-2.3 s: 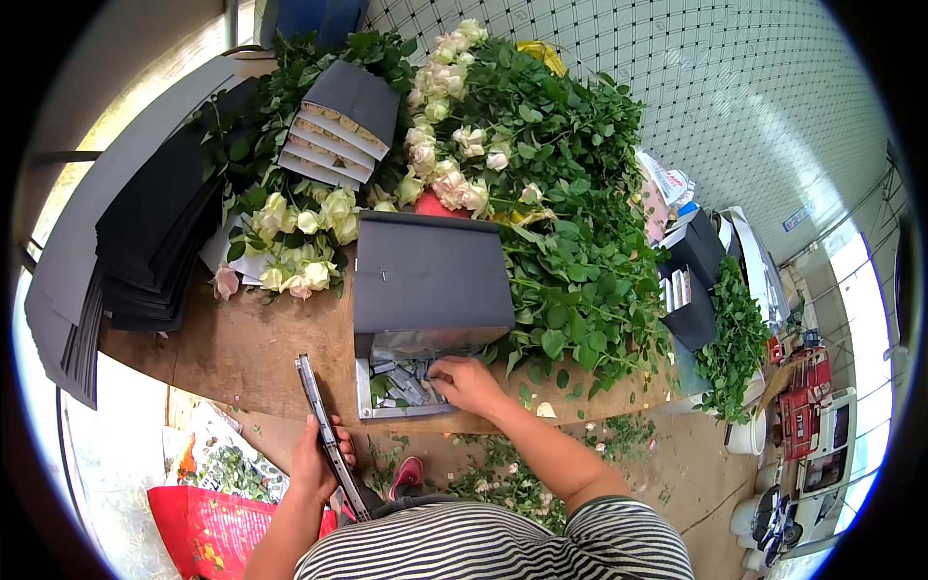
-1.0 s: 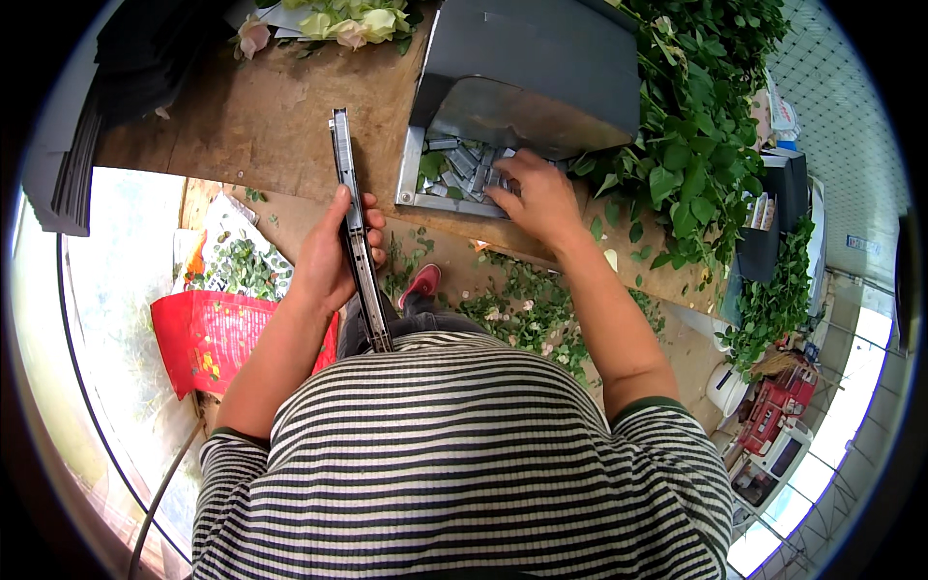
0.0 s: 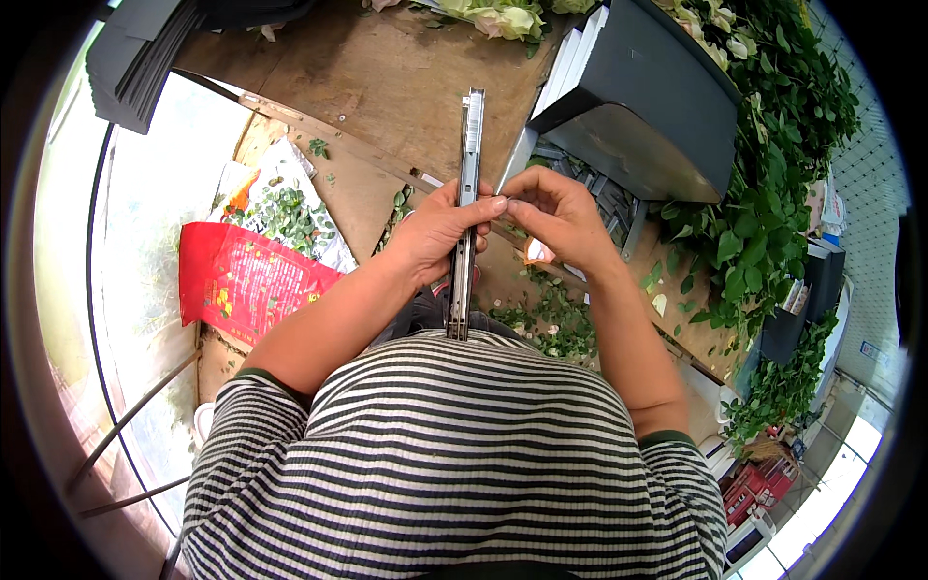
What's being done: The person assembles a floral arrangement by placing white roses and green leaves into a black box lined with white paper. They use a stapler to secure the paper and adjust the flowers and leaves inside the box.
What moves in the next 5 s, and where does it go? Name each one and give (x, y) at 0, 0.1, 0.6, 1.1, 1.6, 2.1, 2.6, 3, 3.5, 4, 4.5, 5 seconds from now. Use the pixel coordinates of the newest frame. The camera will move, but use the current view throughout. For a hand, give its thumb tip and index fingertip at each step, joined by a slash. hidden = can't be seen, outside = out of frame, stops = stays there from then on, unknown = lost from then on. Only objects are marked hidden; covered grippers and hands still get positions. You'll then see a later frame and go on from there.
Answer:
black metal stapler: (465, 225) (456, 220) (455, 221) (463, 221) (461, 220) (424, 178) (496, 226) (502, 284) (550, 316) (514, 208) (557, 226) (764, 175)
strip of staples: (500, 199) (504, 187) (496, 178) (467, 171) (468, 171) hidden hidden hidden hidden hidden hidden hidden
left hand: (502, 199)/(490, 195) (491, 194)/(479, 189) (455, 161)/(480, 185) (440, 164)/(486, 188) (442, 165)/(484, 189) (369, 121)/(410, 131) (471, 229)/(465, 204) (474, 309)/(456, 272) (520, 344)/(520, 313) (509, 276)/(497, 225) (548, 70)/(560, 69) (671, 152)/(685, 127)
right hand: (511, 210)/(507, 190) (504, 200)/(502, 177) (504, 192)/(506, 166) (480, 188)/(475, 167) (477, 185)/(485, 150) (467, 287)/(461, 237) (516, 274)/(514, 234) (573, 320)/(569, 291) (617, 234)/(607, 234) (488, 272)/(498, 188) (525, 260)/(511, 234) (749, 209)/(746, 182)

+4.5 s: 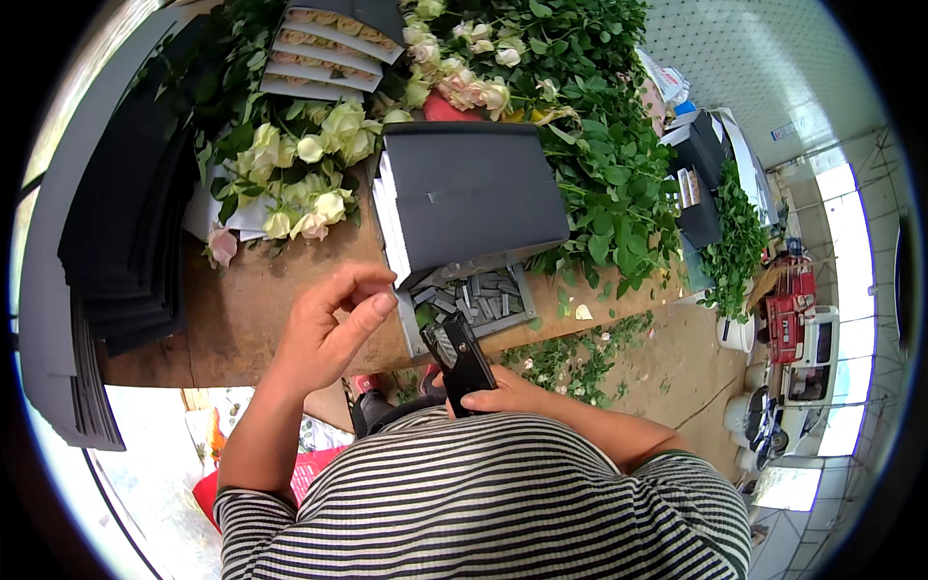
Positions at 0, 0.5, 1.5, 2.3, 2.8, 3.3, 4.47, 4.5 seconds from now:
black metal stapler: (464, 362) (589, 178) (566, 194) (301, 251) (318, 299) stops
rose bouquet wrapped in black cardboard: (470, 200) (470, 200) (470, 200) (470, 200) (470, 200) (483, 206) outside outside
left hand: (381, 299)/(388, 279) (505, 242)/(504, 201) (499, 246)/(493, 200) (329, 240)/(306, 247) (391, 289)/(372, 284) (411, 275)/(397, 262) outside outside
right hand: (461, 402)/(440, 380) (594, 212)/(580, 186) (587, 216)/(562, 197) (522, 235)/(522, 217) (515, 262)/(520, 258) (586, 270)/(553, 273) (747, 32)/(709, 16) (733, 0)/outside

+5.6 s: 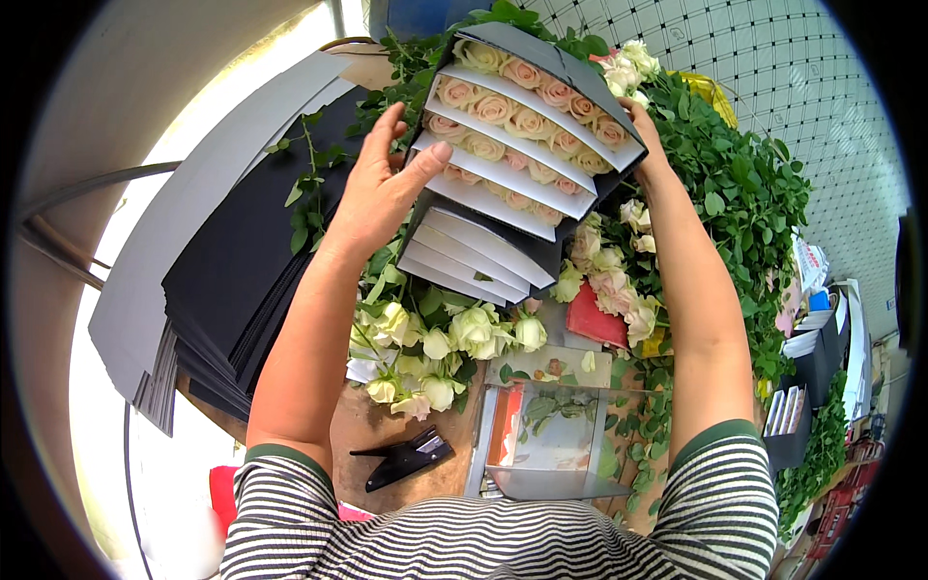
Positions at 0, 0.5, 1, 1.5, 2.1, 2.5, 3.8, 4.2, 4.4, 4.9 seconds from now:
rose bouquet wrapped in black cardboard: (525, 128) (544, 131) (572, 150) (572, 150) (572, 150) (614, 192) (369, 140) stops
black corrugated cardboard sheet: (239, 246) (250, 241) (236, 235) (118, 204) (697, 363) (868, 391) (611, 489) (569, 432) (575, 419) (577, 423)
left hand: (446, 147)/(398, 110) (243, 287)/(210, 257) (228, 299)/(223, 291) (41, 291)/(41, 280) (354, 416)/(361, 350) (625, 239)/(666, 185) (410, 305)/(420, 254) (531, 456)/(550, 414) (477, 427)/(482, 405) (168, 325)/(135, 296)
right hand: (606, 105)/(610, 100) (689, 146)/(684, 123) (667, 167)/(716, 88) (185, 290)/(150, 203) unknown

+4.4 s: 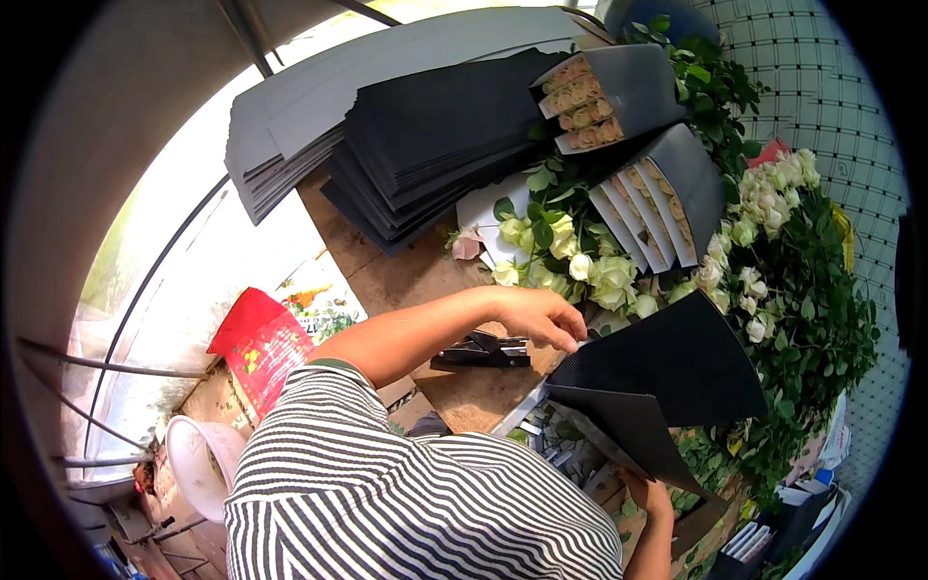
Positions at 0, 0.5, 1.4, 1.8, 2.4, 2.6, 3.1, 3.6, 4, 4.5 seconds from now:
black corrugated cardboard sheet: (645, 389) (635, 403) (607, 465) stops
long white paper sheet: (370, 65) (379, 58) outside (573, 80) (813, 363) (769, 357) (715, 372) (676, 343) (668, 339) (650, 310)
left hand: (571, 351)/(577, 340) (313, 140)/(294, 102) (247, 59)/(238, 13) (574, 241)/(576, 63) (777, 385)/(731, 378) (720, 321)/(682, 397) (614, 363)/(628, 349) (566, 417)/(558, 407) (555, 407)/(550, 402) (562, 426)/(614, 385)
right hand: (619, 471)/(616, 464) (646, 490)/(656, 471) (690, 479)/(707, 460) (854, 425)/(884, 362) (783, 393)/(765, 383) (702, 411)/(700, 389) (647, 400)/(623, 407) (606, 402)/(600, 400) (567, 423)/(597, 381) (543, 429)/(561, 391)

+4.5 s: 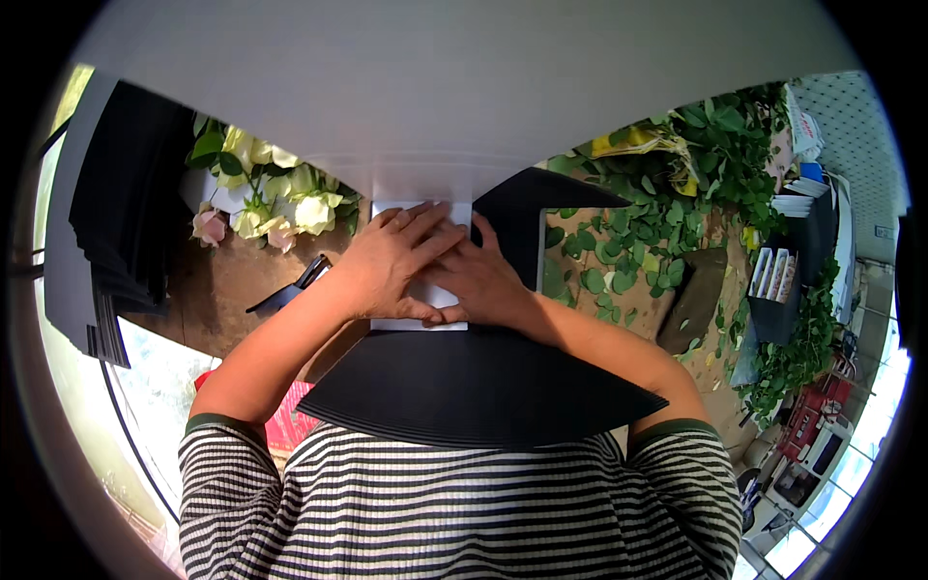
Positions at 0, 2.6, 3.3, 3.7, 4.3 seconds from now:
long white paper sheet: (442, 109) (494, 124) stops
left hand: (436, 313)/(460, 227) (435, 277)/(453, 198) (399, 229)/(421, 231) (421, 258)/(429, 267) (416, 337)/(421, 309)

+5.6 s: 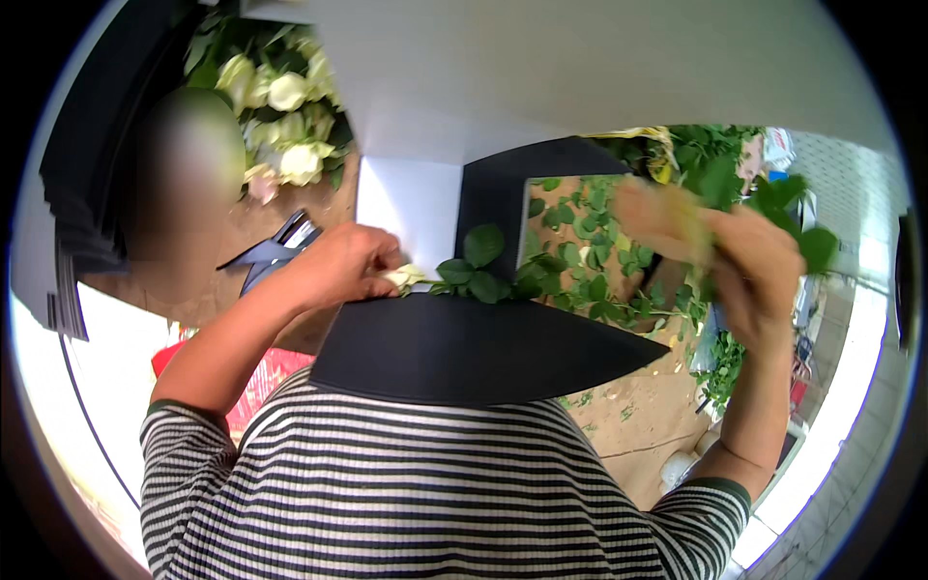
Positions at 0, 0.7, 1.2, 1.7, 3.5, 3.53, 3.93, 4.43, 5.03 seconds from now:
cream rose with leafy stem: (657, 215) (398, 256) stops
white rose with leafy stem: hidden hidden hidden hidden hidden hidden (723, 113) (793, 170) (562, 142)
left hand: (392, 292)/(388, 266) (392, 277)/(407, 228) (391, 295)/(399, 260) (396, 298)/(404, 261) (397, 292)/(420, 220) (396, 293)/(418, 220) (392, 295)/(412, 220) (387, 294)/(407, 224) (386, 296)/(406, 226)
right hand: (719, 274)/(709, 241) (453, 272)/(427, 259) (737, 26)/(723, 13) (794, 56)/(796, 44) (493, 228)/(484, 208) (538, 202)/(526, 175) (738, 153)/(743, 140) (863, 150)/(862, 136) (672, 158)/(674, 147)

